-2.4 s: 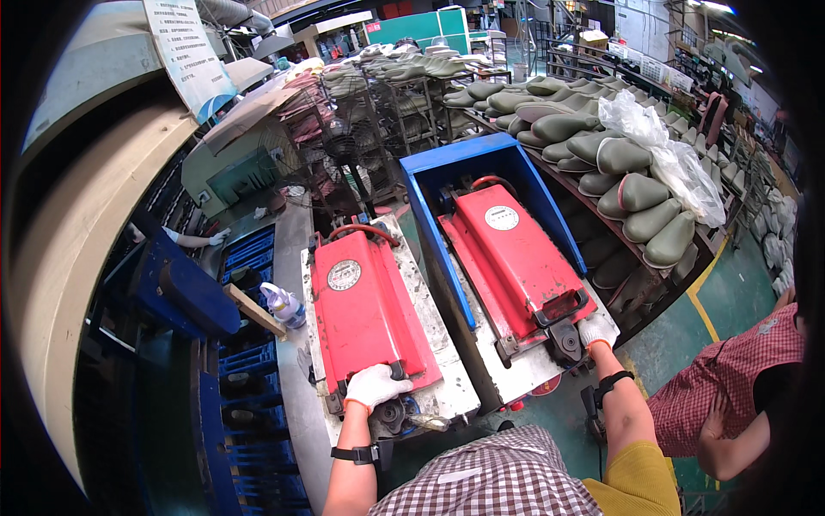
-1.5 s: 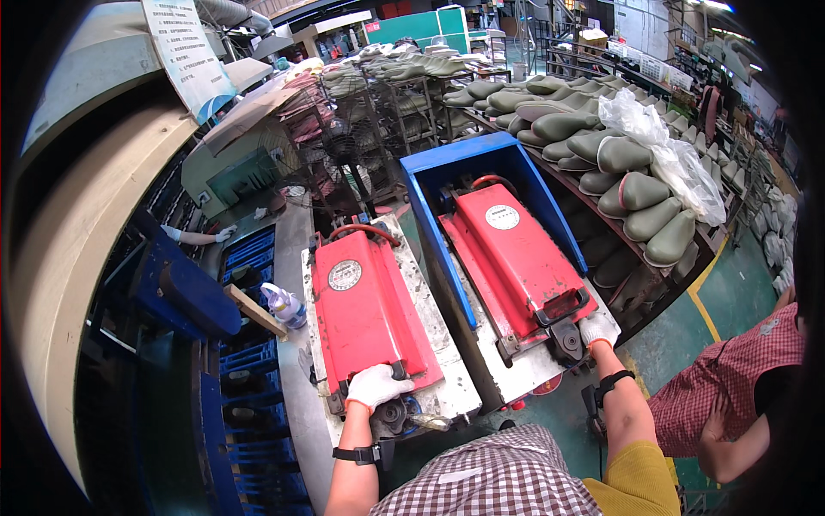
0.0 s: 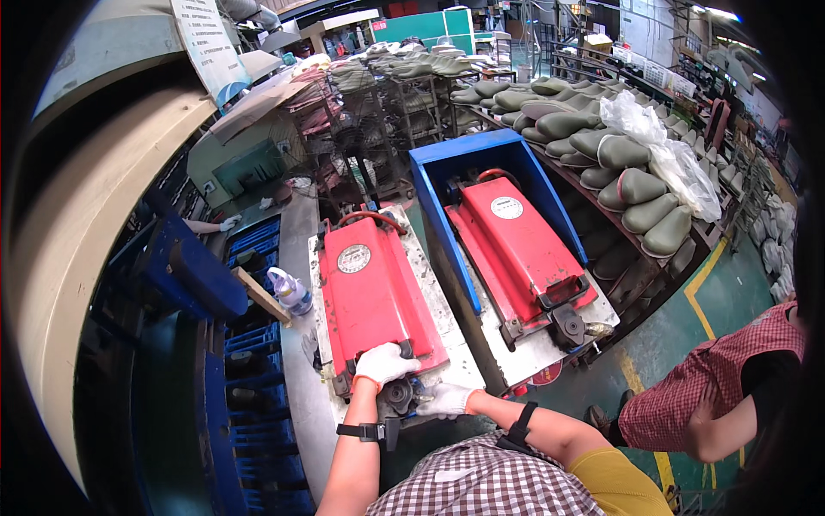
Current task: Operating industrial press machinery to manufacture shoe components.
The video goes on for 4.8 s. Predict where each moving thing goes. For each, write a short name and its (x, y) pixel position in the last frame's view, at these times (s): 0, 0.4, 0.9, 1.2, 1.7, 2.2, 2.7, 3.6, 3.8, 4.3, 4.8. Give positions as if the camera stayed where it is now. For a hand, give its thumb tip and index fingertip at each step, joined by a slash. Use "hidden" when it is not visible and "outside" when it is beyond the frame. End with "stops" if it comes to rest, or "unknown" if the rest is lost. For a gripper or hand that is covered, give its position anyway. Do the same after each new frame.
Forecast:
red press lid with gray round label: (375, 294) (374, 297) (365, 291) (352, 266) (335, 266) stops
brass-colored locking lever with blue base: (433, 401) (403, 435) (388, 428) stops
black shoe on green last: hidden hidden hidden (363, 321) (350, 339) (295, 439) (256, 427) (251, 421) stops
black shoe on green last: hidden hidden hidden hidden hidden hidden hidden hidden outside outside (310, 492)
left hand: (419, 364)/(400, 369) (420, 364)/(399, 363) (383, 322)/(370, 304) (345, 310)/(325, 265) (307, 394)/(312, 379) (293, 447)/(295, 441) (246, 429)/(254, 430) (311, 509)/(301, 510) outside outside (318, 515)/(319, 501)
right hand: (418, 413)/(430, 415) (391, 418)/(397, 442) (384, 387)/(389, 390) (364, 337)/(381, 297) (361, 341)/(369, 322) (405, 371)/(401, 357) (417, 373)/(415, 368) (422, 369)/(428, 369) (424, 364)/(433, 362) (417, 367)/(429, 365) (368, 404)/(360, 391)

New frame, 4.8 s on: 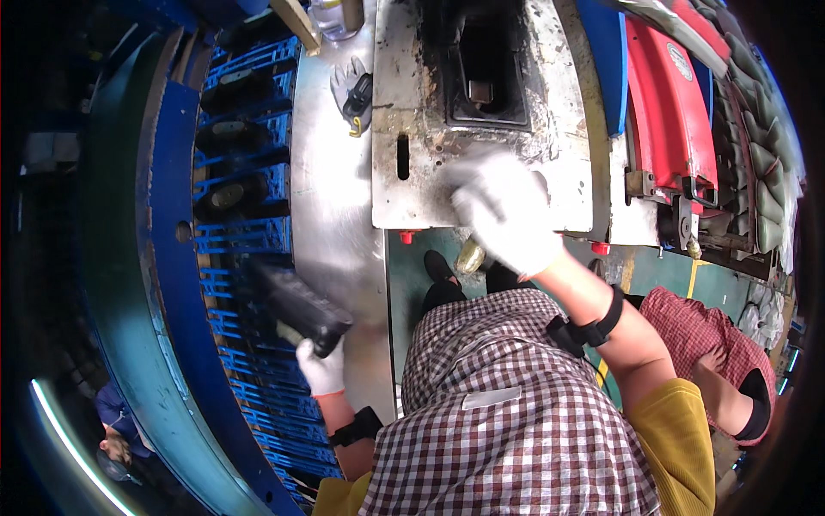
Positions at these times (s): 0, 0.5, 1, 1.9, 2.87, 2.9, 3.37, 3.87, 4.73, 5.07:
red press lid with gray round label: (683, 23) (683, 23) (683, 23) (541, 39) (484, 38) stops
red press lid with white round label: (670, 110) (670, 110) (670, 110) (670, 110) (670, 110) (670, 110) (670, 110) (665, 111) (742, 119) (730, 52)
brass-colored locking lever with blue base: (472, 254) (472, 254) (472, 254) (471, 253) (561, 232) stops
brass-colored locking lever: (692, 245) (692, 245) (692, 245) (692, 245) (694, 239) (695, 239) (675, 236) (670, 248) (669, 262) (669, 262)
black shoe on green last: (300, 307) (481, 62) (479, 63) hidden hidden hidden hidden hidden hidden hidden
black shoe on green last: hidden hidden hidden hidden hidden hidden hidden hidden (696, 143) (721, 154)
left hand: (305, 339)/(307, 315) (350, 162)/(289, 113) unknown
right hand: (464, 201)/(456, 172) (461, 73)/(482, 36) (463, 72)/(487, 41) (447, 217)/(421, 224) (687, 213)/(690, 212) (689, 215)/(691, 215) (681, 218)/(673, 226) (681, 226)/(671, 237) (650, 139)/(673, 122) (707, 159)/(681, 145)

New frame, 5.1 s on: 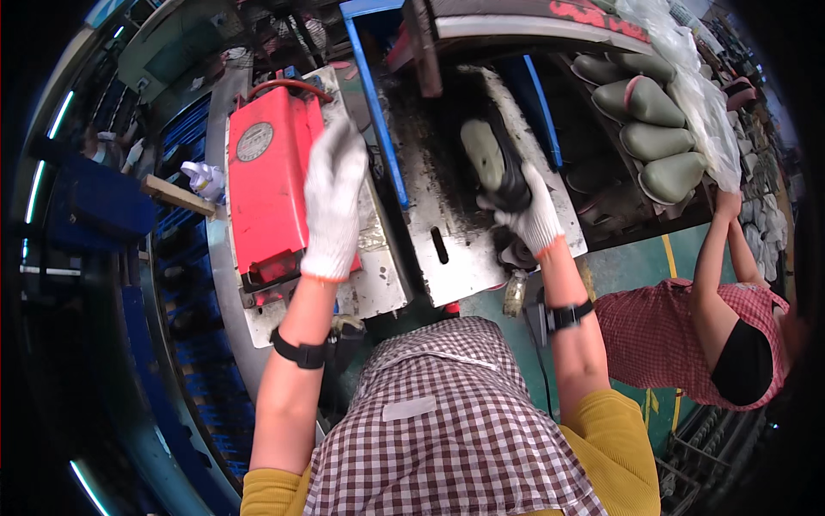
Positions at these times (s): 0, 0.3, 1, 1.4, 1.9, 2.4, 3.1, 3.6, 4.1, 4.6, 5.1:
black shoe on green last: (492, 161) (282, 255) (215, 367) (200, 344) (190, 341) stops
left hand: (353, 151)/(343, 120) (344, 279)/(326, 228) (215, 357)/(220, 356) (193, 337)/(203, 337) (232, 338)/(229, 341) (260, 365)/(250, 357) (266, 367)/(257, 361) (271, 366)/(261, 359) (275, 371)/(263, 364) (277, 382)/(264, 373) (277, 372)/(267, 363)
right hand: (526, 161)/(493, 165) (398, 259)/(390, 226) (349, 318)/(325, 314) (356, 321)/(333, 316) (341, 327)/(328, 311) (434, 425)/(431, 420) (456, 461)/(450, 459) (441, 439)/(436, 438) (459, 452)/(454, 452) (487, 367)/(488, 364) (350, 326)/(353, 305)

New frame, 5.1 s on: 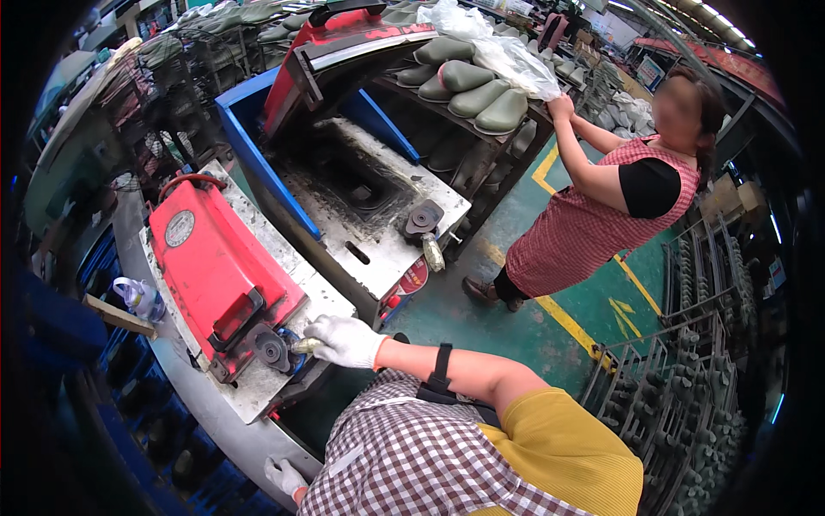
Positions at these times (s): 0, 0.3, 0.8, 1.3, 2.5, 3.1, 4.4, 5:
red press lid with white round label: (342, 52) (342, 52) (342, 52) (342, 52) (342, 52) (342, 52) (359, 139) (345, 163)
black shoe on green last: hidden hidden hidden outside (238, 447) (348, 186) hidden hidden
left hand: (281, 462)/(267, 460) (279, 469)/(267, 468) outside outside (279, 492)/(266, 467) (293, 266)/(246, 245) (373, 122)/(370, 92) (376, 221)/(388, 198)
right hand: (318, 352)/(311, 333) (303, 355)/(302, 338) (305, 351)/(298, 332) (325, 333)/(316, 317) (306, 360)/(295, 330) (367, 214)/(363, 179) (444, 231)/(444, 227) (450, 246)/(442, 255)

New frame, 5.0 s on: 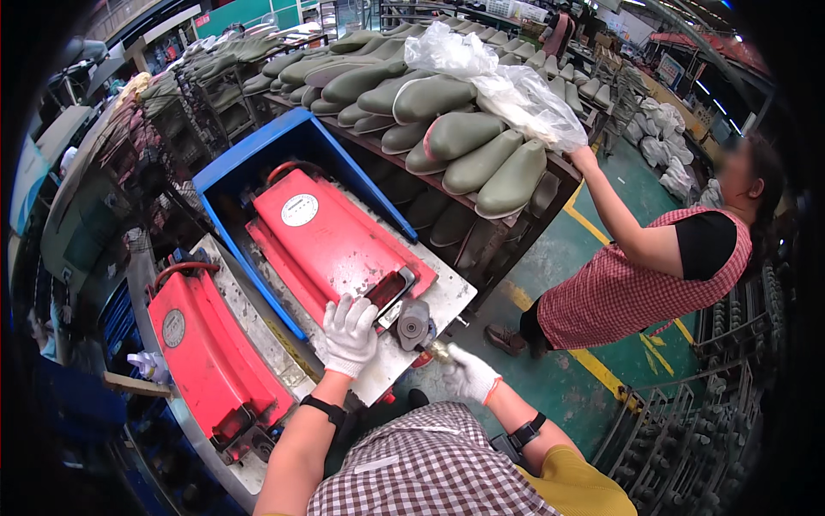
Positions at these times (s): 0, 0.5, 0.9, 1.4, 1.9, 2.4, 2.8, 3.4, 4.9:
brass-colored locking lever: (441, 352) (435, 307) (442, 322) stops
left hand: (365, 324)/(373, 307) (370, 343)/(373, 315) (408, 406)/(403, 386) (396, 422)/(386, 410) (380, 417)/(376, 415) (383, 419)/(379, 413) (357, 419)/(369, 399) (386, 434)/(386, 419) (237, 423)/(231, 420)
right hand: (449, 344)/(440, 354) (439, 276)/(438, 269) (347, 243)/(344, 233) (258, 337)/(249, 336) (262, 305)/(257, 299) (265, 350)/(259, 346) (196, 411)/(185, 405) (190, 468)/(181, 470) (291, 437)/(295, 431)

